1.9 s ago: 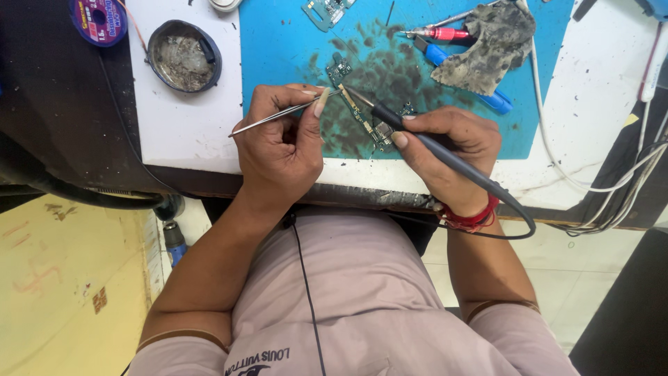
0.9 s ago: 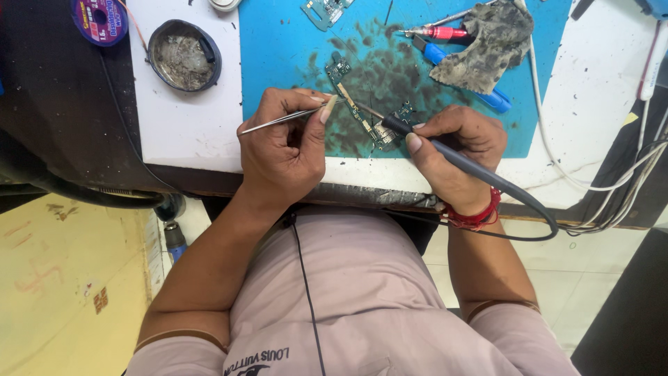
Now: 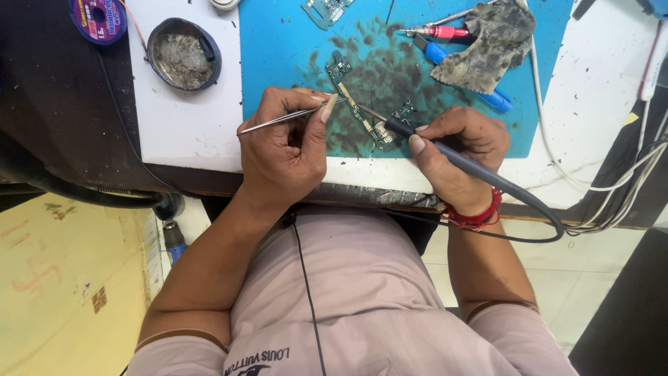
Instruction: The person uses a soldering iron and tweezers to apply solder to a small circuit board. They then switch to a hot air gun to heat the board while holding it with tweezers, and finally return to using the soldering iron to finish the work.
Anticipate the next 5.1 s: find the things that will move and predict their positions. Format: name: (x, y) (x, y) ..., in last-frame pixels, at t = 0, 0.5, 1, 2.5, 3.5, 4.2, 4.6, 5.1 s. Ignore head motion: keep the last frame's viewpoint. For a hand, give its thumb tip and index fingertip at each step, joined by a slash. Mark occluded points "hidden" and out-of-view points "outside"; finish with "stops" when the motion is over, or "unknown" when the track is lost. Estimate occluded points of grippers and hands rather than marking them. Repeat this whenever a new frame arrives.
dark grey soldering iron: (447, 153) (445, 152) (444, 154) (445, 154) (437, 148) (432, 145) stops
right hand: (415, 138)/(427, 135) (414, 138)/(426, 137) (413, 139)/(424, 138) (413, 139)/(425, 138) (409, 136)/(419, 133) (403, 137)/(413, 126) stops

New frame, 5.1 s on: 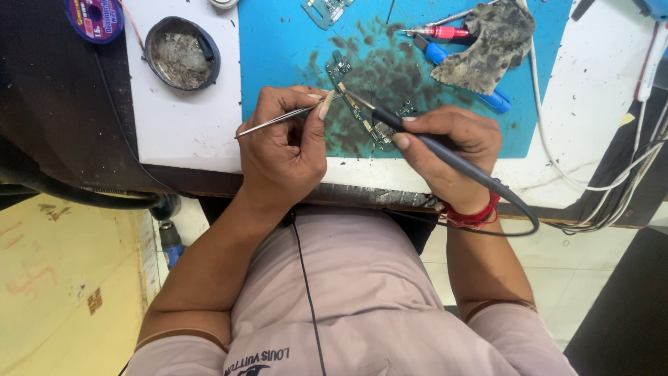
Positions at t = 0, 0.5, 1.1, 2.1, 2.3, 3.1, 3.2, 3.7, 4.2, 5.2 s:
dark grey soldering iron: (431, 144) (429, 144) (381, 137) (399, 135) (398, 139) (440, 123) (438, 140) (424, 173) (426, 178) (429, 185)
metal tweezers: (286, 116) (286, 117) (241, 123) (257, 144) (284, 147) (283, 120) (288, 110) (307, 116) stops
green L-shaped circuit board: (366, 124) (366, 124) (350, 97) (367, 92) (371, 90) (359, 73) stops
left hand: (321, 103)/(308, 102) (321, 104)/(308, 102) (276, 112)/(253, 104) (297, 141)/(283, 131) (314, 146)/(303, 132) (322, 116)/(310, 106) (329, 109)/(322, 101) (343, 110)/(331, 107) stops
right hand: (399, 138)/(410, 124) (398, 135)/(407, 122) (359, 132)/(363, 111) (390, 125)/(388, 97) (393, 124)/(388, 97) (420, 99)/(421, 63) (427, 120)/(426, 85) (403, 151)/(415, 147) (402, 153)/(414, 152) (405, 161)/(416, 163)

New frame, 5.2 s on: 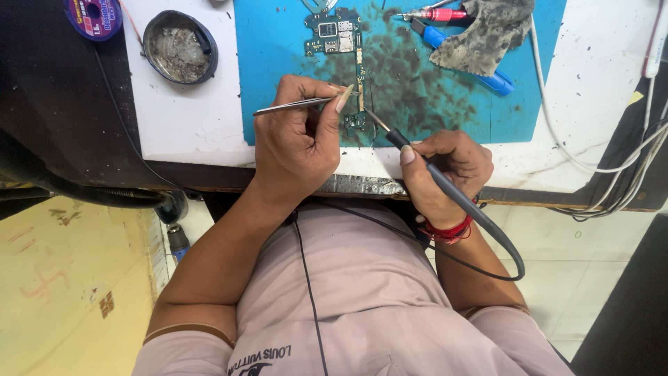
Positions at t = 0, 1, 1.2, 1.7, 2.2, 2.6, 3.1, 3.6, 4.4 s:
dark grey soldering iron: (434, 172) (432, 170) (432, 170) (435, 176) (434, 175) (435, 173) (432, 171) (424, 166) (423, 157)
right hand: (409, 147)/(420, 149) (408, 144)/(422, 146) (408, 145)/(421, 147) (410, 151)/(421, 151) (409, 148)/(420, 151) (411, 150)/(422, 150) (408, 145)/(421, 146) (402, 139)/(415, 139) (401, 136)/(414, 126)

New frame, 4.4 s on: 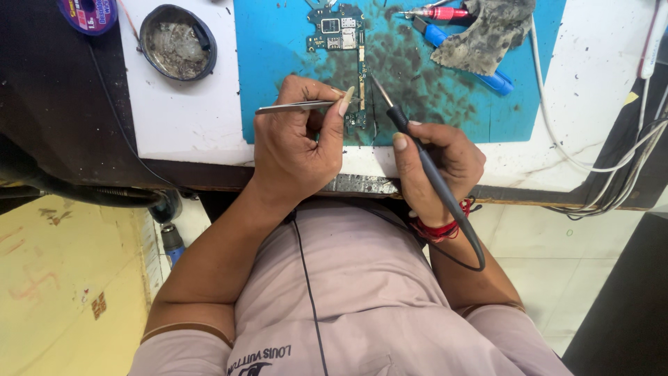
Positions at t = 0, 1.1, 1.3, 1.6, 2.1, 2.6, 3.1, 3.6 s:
dark grey soldering iron: (423, 156) (405, 113) (416, 121) (404, 155) (401, 149) (405, 149) (417, 144) (407, 149)
metal tweezers: (307, 104) (274, 114) (267, 106) (283, 101) (287, 108) stops
green L-shaped circuit board: (360, 53) (326, 76) (320, 76) (327, 77) stops
left hand: (343, 101)/(331, 99) (313, 99)/(290, 92) (305, 88)/(287, 82) (313, 87)/(298, 84) (320, 92)/(308, 91) stops
right hand: (401, 135)/(414, 125) (383, 83)/(405, 52) (389, 88)/(408, 49) (388, 135)/(398, 120) (381, 133)/(395, 126) (382, 131)/(397, 124) (393, 124)/(406, 118) (385, 128)/(398, 122)

